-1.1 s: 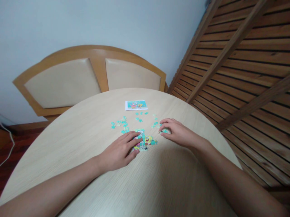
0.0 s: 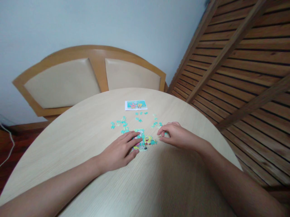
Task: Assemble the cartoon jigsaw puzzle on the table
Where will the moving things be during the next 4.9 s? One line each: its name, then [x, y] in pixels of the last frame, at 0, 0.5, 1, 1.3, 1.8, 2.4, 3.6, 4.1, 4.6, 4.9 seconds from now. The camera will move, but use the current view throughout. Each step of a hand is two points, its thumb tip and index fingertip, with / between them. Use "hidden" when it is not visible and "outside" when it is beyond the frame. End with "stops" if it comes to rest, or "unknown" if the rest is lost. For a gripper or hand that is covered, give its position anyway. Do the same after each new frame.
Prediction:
pale jigsaw piece with dark markings: [159, 136] [160, 138] [161, 140] [157, 140] [149, 143] [149, 147] stops
right hand: [160, 139]/[158, 137] [161, 140]/[161, 137] [163, 141]/[163, 141] [160, 139]/[158, 143] [151, 140]/[147, 144] [149, 144]/[146, 146] [151, 148]/[149, 146] [154, 140]/[153, 142] [163, 128]/[161, 123] [165, 125]/[162, 123]

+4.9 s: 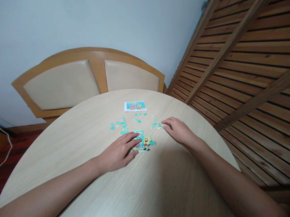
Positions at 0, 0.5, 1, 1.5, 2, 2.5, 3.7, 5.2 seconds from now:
turquoise jigsaw piece: hidden hidden hidden [158, 130] [157, 131] [160, 139] [157, 146] [155, 135]
left hand: [137, 152]/[143, 142] [137, 151]/[143, 142] [137, 151]/[143, 142] [138, 148]/[139, 135] [136, 151]/[142, 142] stops
right hand: [164, 126]/[161, 124] [154, 129]/[154, 124] [155, 128]/[152, 123] [157, 129]/[153, 122] [157, 133]/[154, 128] [161, 140]/[159, 138] [159, 150]/[157, 147] [156, 137]/[154, 134]

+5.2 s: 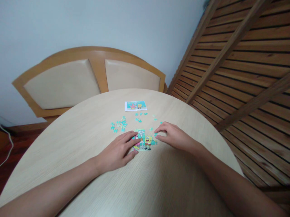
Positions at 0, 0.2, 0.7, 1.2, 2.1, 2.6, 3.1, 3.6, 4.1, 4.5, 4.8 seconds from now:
teal patterned jigsaw piece: hidden hidden hidden hidden hidden hidden [161, 127] [160, 126] [156, 131] [158, 134] [159, 136]
right hand: [156, 136]/[154, 134] [157, 136]/[155, 135] [156, 137]/[157, 135] [156, 136]/[155, 136] [157, 142]/[155, 138] [160, 131]/[158, 130] [172, 123]/[169, 124] [164, 125]/[158, 124] [158, 133]/[155, 132] [160, 134]/[157, 132] [160, 137]/[158, 135]

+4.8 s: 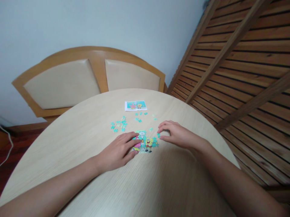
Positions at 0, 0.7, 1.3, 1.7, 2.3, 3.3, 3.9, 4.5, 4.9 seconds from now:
teal patterned jigsaw piece: [159, 136] [160, 141] [160, 142] stops
right hand: [159, 137]/[158, 135] [162, 143]/[159, 138] [162, 145]/[159, 140] [161, 146]/[158, 140] [159, 141]/[159, 139] [159, 135]/[160, 137] [159, 145]/[158, 140] [159, 144]/[157, 140] [160, 144]/[155, 142]

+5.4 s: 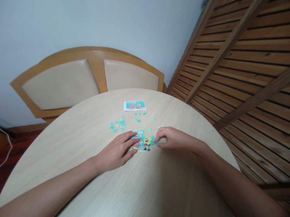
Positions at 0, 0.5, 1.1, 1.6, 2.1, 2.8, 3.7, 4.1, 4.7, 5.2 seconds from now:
teal patterned jigsaw piece: [157, 142] [157, 142] [157, 142] [158, 142] [142, 146] [129, 141] [131, 147] stops
left hand: [136, 150]/[141, 141] [135, 151]/[141, 141] [135, 150]/[140, 141] [135, 151]/[141, 141] [139, 147]/[142, 145] [127, 140]/[130, 139] [129, 148]/[133, 145] [128, 147]/[131, 144] [129, 147]/[133, 145] [132, 148]/[135, 149]
right hand: [160, 144]/[153, 144] [160, 143]/[154, 140] [160, 144]/[154, 144] [161, 144]/[154, 145] [142, 146]/[139, 137] [141, 156]/[133, 146] [143, 154]/[134, 146] stops

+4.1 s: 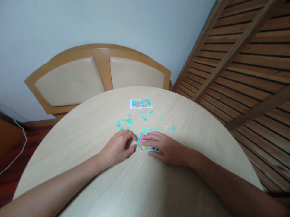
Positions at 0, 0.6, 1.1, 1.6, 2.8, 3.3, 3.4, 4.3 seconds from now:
partly assembled cartoon puzzle: [146, 141] [146, 141] [146, 141] [146, 141] [146, 141] [146, 141] [146, 141] [147, 134]
left hand: [135, 145]/[137, 142] [135, 145]/[139, 144] [138, 146]/[141, 147] [127, 126]/[127, 118] [131, 133]/[133, 124] [133, 134]/[138, 126] [134, 135]/[140, 128] [143, 156]/[151, 144]
right hand: [149, 154]/[140, 145] [149, 154]/[139, 144] [149, 153]/[141, 144] [149, 155]/[141, 144] [152, 148]/[146, 139] [160, 123]/[159, 112] [160, 123]/[158, 114] [169, 138]/[163, 140]

